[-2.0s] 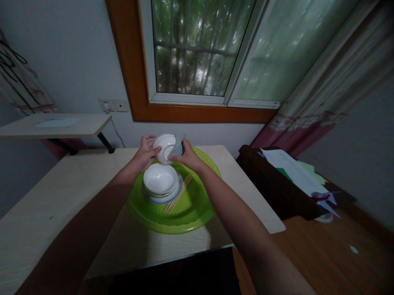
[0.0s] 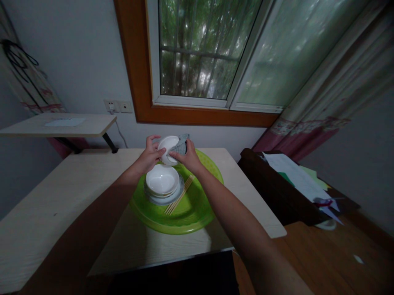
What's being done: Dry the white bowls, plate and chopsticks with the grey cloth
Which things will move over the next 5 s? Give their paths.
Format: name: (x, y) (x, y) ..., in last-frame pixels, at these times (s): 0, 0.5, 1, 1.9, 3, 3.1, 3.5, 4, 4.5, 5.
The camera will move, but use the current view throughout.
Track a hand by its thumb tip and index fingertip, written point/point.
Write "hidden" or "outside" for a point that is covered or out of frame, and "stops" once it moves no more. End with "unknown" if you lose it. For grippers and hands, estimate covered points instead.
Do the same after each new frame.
white bowl with red and black pattern: (169, 151) (168, 150) (166, 147) (168, 150) (169, 149) (168, 147) (165, 145) (162, 144) stops
grey cloth: (181, 145) (182, 142) (180, 147) (180, 146) (192, 140) (192, 139) (184, 149) (169, 145) (171, 143) (174, 142)
right hand: (170, 153)/(179, 140) (175, 148)/(176, 141) (173, 154)/(177, 137) (174, 150)/(178, 140) (186, 142)/(191, 136) (185, 142)/(194, 135) (181, 145)/(182, 139) (170, 152)/(164, 144) (172, 151)/(167, 140) (174, 149)/(171, 138)

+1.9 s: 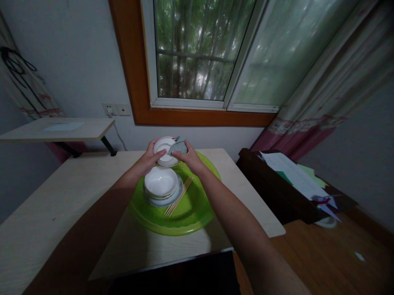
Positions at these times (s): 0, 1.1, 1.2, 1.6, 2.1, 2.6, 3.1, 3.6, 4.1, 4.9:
white bowl with red and black pattern: (166, 152) (167, 151) (166, 149) (163, 147) (161, 147) (161, 147) (160, 146) (159, 144) (159, 146) (165, 145)
grey cloth: (179, 147) (190, 141) (190, 141) (183, 150) (167, 146) (169, 145) (172, 144) (173, 144) (166, 142) (182, 147)
left hand: (165, 151)/(161, 140) (165, 153)/(159, 142) (164, 151)/(156, 141) (162, 150)/(153, 140) (163, 150)/(154, 140) (166, 153)/(154, 140) (163, 151)/(152, 139) (161, 149)/(149, 138) (165, 152)/(155, 139) (162, 150)/(156, 139)
right hand: (172, 152)/(176, 142) (184, 143)/(189, 138) (184, 143)/(192, 137) (179, 147)/(180, 141) (169, 153)/(162, 146) (170, 153)/(165, 143) (173, 151)/(169, 140) (173, 151)/(170, 140) (167, 156)/(162, 144) (169, 153)/(178, 138)

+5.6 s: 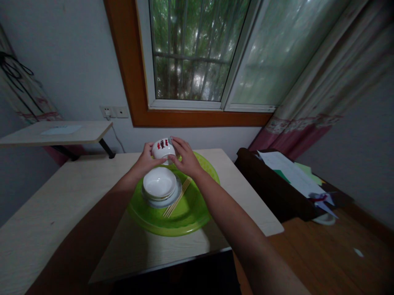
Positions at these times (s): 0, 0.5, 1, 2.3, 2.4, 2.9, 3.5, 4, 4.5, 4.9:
grey cloth: (172, 142) (170, 142) (168, 143) (177, 145) (176, 144) (164, 146) (167, 144) (170, 143) (164, 146) (179, 146)
right hand: (169, 157)/(169, 140) (171, 152)/(167, 141) (167, 156)/(161, 146) (168, 156)/(174, 139) (169, 156)/(172, 140) (162, 161)/(157, 150) (165, 157)/(164, 143) (169, 152)/(167, 140) (160, 161)/(156, 149) (171, 152)/(175, 138)

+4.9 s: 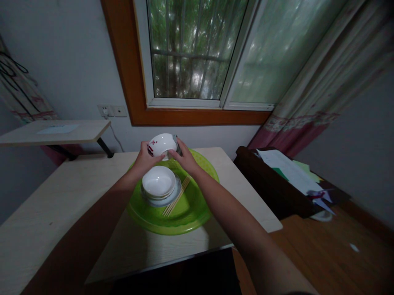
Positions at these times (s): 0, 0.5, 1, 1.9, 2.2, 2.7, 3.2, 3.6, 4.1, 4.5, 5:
white bowl with red and black pattern: (162, 146) (165, 149) (158, 148) (158, 152) (162, 147) (155, 143) (156, 141) (153, 142) (161, 144) (160, 148) (154, 144)
grey cloth: (178, 145) (175, 144) (165, 143) (166, 144) (177, 143) (163, 144) (171, 142) (161, 144) (177, 145) (171, 148) (165, 149)
right hand: (170, 151)/(174, 137) (169, 154)/(171, 139) (165, 158)/(161, 145) (164, 156)/(159, 145) (173, 147)/(173, 138) (165, 154)/(158, 145) (170, 149)/(167, 140) (163, 156)/(156, 146) (167, 151)/(177, 135) (170, 155)/(170, 138) (167, 161)/(159, 145)

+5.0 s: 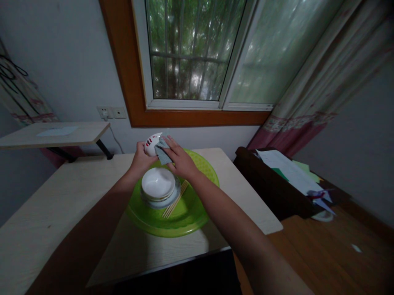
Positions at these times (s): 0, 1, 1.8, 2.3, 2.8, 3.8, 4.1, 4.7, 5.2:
white bowl with red and black pattern: (153, 145) (154, 141) (154, 142) (156, 142) (163, 144) (151, 145) (153, 144) (151, 144) (156, 145)
grey cloth: (164, 151) (165, 146) (164, 149) (175, 152) (180, 148) (157, 141) (163, 144) (160, 141) (171, 152)
right hand: (166, 162)/(158, 146) (171, 154)/(162, 145) (166, 161)/(160, 155) (175, 149)/(173, 144) (167, 155)/(175, 139) (162, 160)/(154, 153) (166, 157)/(159, 149) (163, 161)/(155, 155) (171, 151)/(167, 143)

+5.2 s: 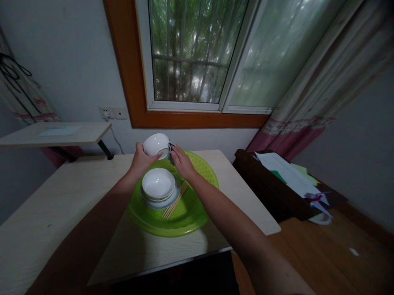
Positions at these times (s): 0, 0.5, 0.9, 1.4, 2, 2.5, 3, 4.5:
white bowl with red and black pattern: (156, 146) (158, 150) (158, 145) (157, 147) (161, 146) (163, 151) (159, 153) (162, 147)
grey cloth: (171, 153) (165, 144) (175, 153) (168, 143) (179, 148) (177, 149) (164, 147) (179, 148)
left hand: (161, 154)/(147, 146) (164, 159)/(153, 149) (160, 153)/(147, 145) (163, 157)/(150, 148) (161, 155)/(150, 147) (164, 162)/(156, 145) (164, 162)/(156, 151) (162, 158)/(151, 148)
right hand: (171, 152)/(168, 145) (168, 156)/(162, 147) (177, 148)/(172, 143) (170, 154)/(164, 146) (167, 154)/(174, 141) (167, 160)/(172, 141) (161, 166)/(159, 151) (168, 155)/(172, 142)

